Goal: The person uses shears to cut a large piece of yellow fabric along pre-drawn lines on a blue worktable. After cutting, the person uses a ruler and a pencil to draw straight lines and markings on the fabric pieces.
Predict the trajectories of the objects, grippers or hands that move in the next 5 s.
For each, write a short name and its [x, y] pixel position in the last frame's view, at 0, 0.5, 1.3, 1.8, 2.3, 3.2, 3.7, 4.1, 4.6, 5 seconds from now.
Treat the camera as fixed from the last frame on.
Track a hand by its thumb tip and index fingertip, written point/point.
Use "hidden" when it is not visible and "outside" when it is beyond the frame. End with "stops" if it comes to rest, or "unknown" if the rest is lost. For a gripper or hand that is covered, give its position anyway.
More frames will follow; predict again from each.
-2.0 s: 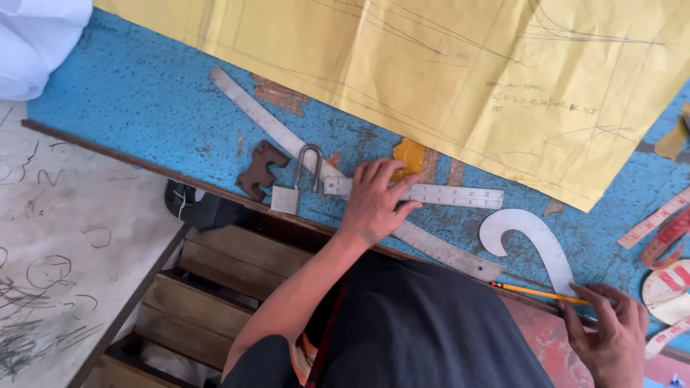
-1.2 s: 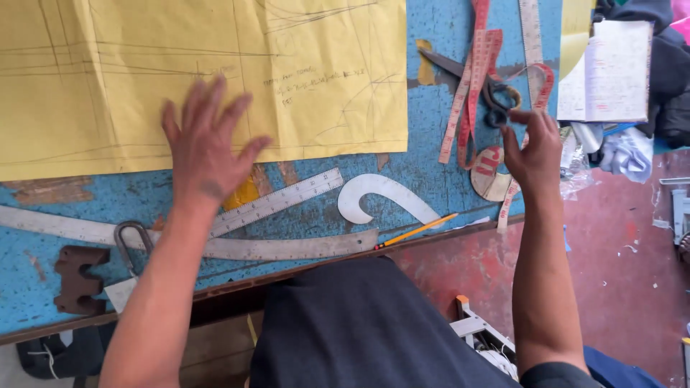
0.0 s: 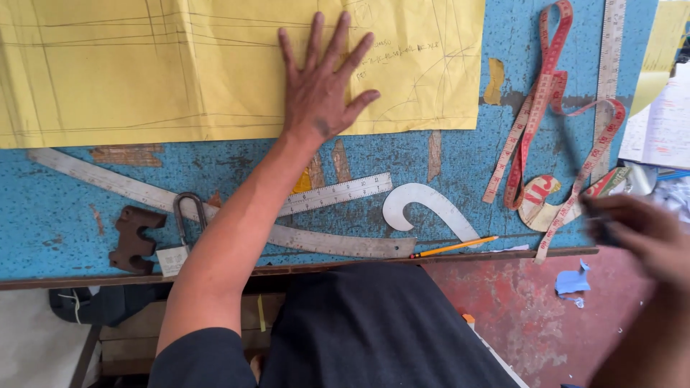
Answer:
black metal shears: [582, 189] [451, 183] [443, 166] [439, 149] [433, 138] [428, 113] [424, 106] [440, 114] [452, 170] [460, 155]
large yellow sheet with drawn pattern: [210, 63] [239, 62] [242, 53] [218, 34] [202, 21] [187, 42] [191, 52] [194, 58] [236, 52] [248, 63]
left hand: [383, 94]/[370, 32] [406, 101]/[392, 43] [407, 99]/[393, 42] [439, 68]/[450, 22] [438, 70]/[448, 24] [430, 71]/[439, 30] [425, 76]/[436, 34] [424, 88]/[436, 48] [415, 121]/[438, 87] [416, 123]/[438, 85]
right hand: [608, 226]/[594, 204] [453, 213]/[453, 214] [441, 193]/[439, 194] [431, 180]/[431, 180] [421, 165]/[422, 167] [407, 131]/[410, 138] [406, 127]/[410, 134] [421, 134]/[423, 141] [453, 202]/[452, 201] [459, 190]/[460, 189]

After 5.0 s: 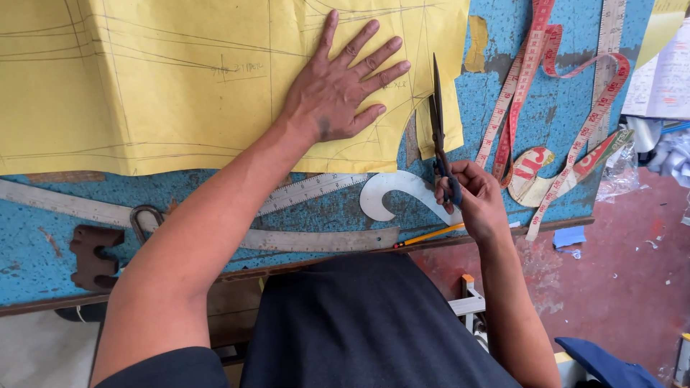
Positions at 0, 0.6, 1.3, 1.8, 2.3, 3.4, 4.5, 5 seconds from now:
black metal shears: [440, 142] [436, 118] [434, 91] [491, 77] [495, 30] [465, 31] [424, 40] [423, 72]
large yellow sheet with drawn pattern: [167, 70] [163, 67] [156, 68] [219, 93] [260, 106] [262, 111] [233, 108] [205, 107]
left hand: [388, 110]/[410, 63] [386, 109]/[411, 59] [386, 112]/[412, 59] [412, 103]/[405, 54] [414, 104]/[408, 56] [412, 103]/[409, 57] [349, 65]/[321, 23] [321, 46]/[317, 29]
right hand: [441, 180]/[443, 177] [436, 155]/[438, 156] [432, 129]/[433, 130] [544, 99]/[529, 99] [567, 27]/[533, 31] [529, 34]/[504, 34] [474, 67]/[460, 60] [452, 93]/[447, 83]

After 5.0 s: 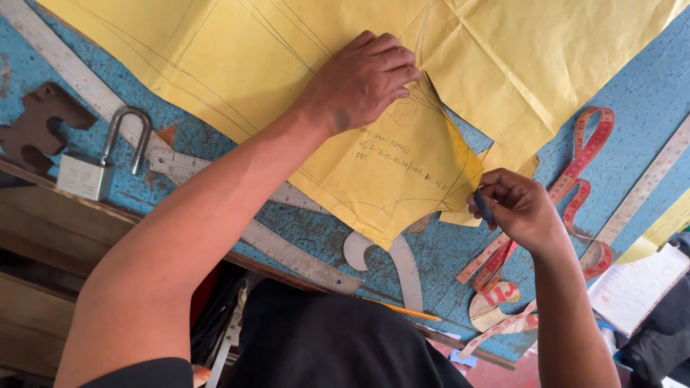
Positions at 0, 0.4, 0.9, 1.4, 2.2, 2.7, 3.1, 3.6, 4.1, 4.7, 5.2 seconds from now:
black metal shears: [466, 167] [443, 148] [427, 137] [412, 123] [409, 69] [467, 39] [507, 98] [484, 75] [482, 73] [476, 67] [457, 44]
large yellow sheet with drawn pattern: [270, 65] [248, 45] [229, 7] outside outside outside [227, 20] [230, 31] [227, 29] [228, 33] [241, 36]
left hand: [407, 91]/[414, 76] [409, 92]/[417, 59] [409, 70]/[422, 26] [407, 48]/[426, 7] [404, 33]/[429, 6] [391, 67]/[419, 24] [370, 19]/outside [372, 20]/outside [369, 19]/outside stops
right hand: [477, 200]/[478, 189] [447, 193]/[452, 194] [418, 181]/[417, 175] [399, 165]/[400, 165] [390, 111]/[393, 114] [464, 81]/[465, 88] [546, 135]/[530, 135] [526, 113]/[508, 97] [522, 113]/[506, 103] [512, 107]/[500, 97] [488, 87]/[479, 75]

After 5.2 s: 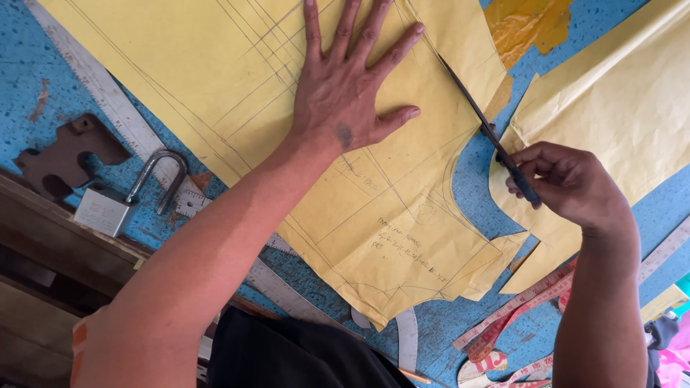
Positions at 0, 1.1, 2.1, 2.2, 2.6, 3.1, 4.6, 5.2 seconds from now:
black metal shears: [491, 134] [453, 70] [419, 14] outside outside outside outside [504, 81]
large yellow sheet with drawn pattern: [296, 102] [295, 83] [305, 72] [302, 73] [300, 78] [309, 81] [295, 70] [371, 44]
left hand: [421, 110]/[421, 22] [402, 52]/outside outside outside outside outside outside outside
right hand: [514, 180]/[507, 166] [471, 120]/[467, 111] [445, 65]/[437, 60] [435, 46]/[426, 46] [429, 21]/[412, 17] outside outside [483, 137]/[512, 97]

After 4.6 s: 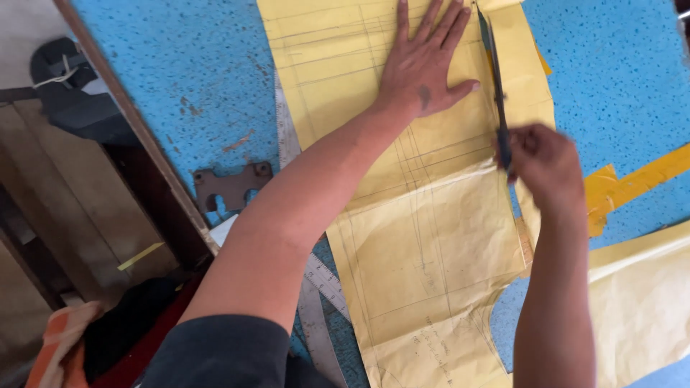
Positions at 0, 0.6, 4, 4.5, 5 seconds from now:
black metal shears: [499, 102] [550, 245] [331, 238] [350, 218] [369, 197]
large yellow sheet with drawn pattern: [410, 183] [471, 188] hidden [527, 104] [527, 104]
left hand: [483, 84]/[468, 10] [480, 90]/[463, 32] unknown
right hand: [506, 140]/[498, 144] [525, 280]/[552, 258] [299, 264]/[302, 267] [316, 242]/[318, 244] [335, 219]/[337, 223]

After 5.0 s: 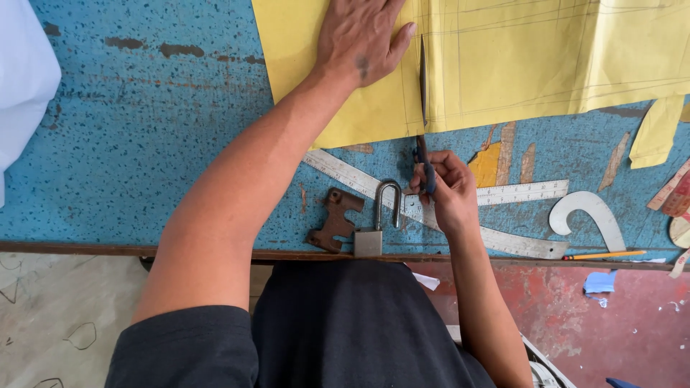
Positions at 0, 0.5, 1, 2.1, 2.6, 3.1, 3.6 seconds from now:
black metal shears: [423, 127] [422, 95] [417, 65] outside outside [437, 162] [493, 195]
wide plain yellow offcut: hidden hidden hidden [332, 44] [334, 43] [288, 42] hidden
right hand: [420, 169]/[422, 168] [414, 141]/[419, 142] [412, 110]/[417, 112] [411, 49]/[414, 60] [412, 16]/[418, 29] [453, 204]/[451, 194] [499, 232]/[510, 208]

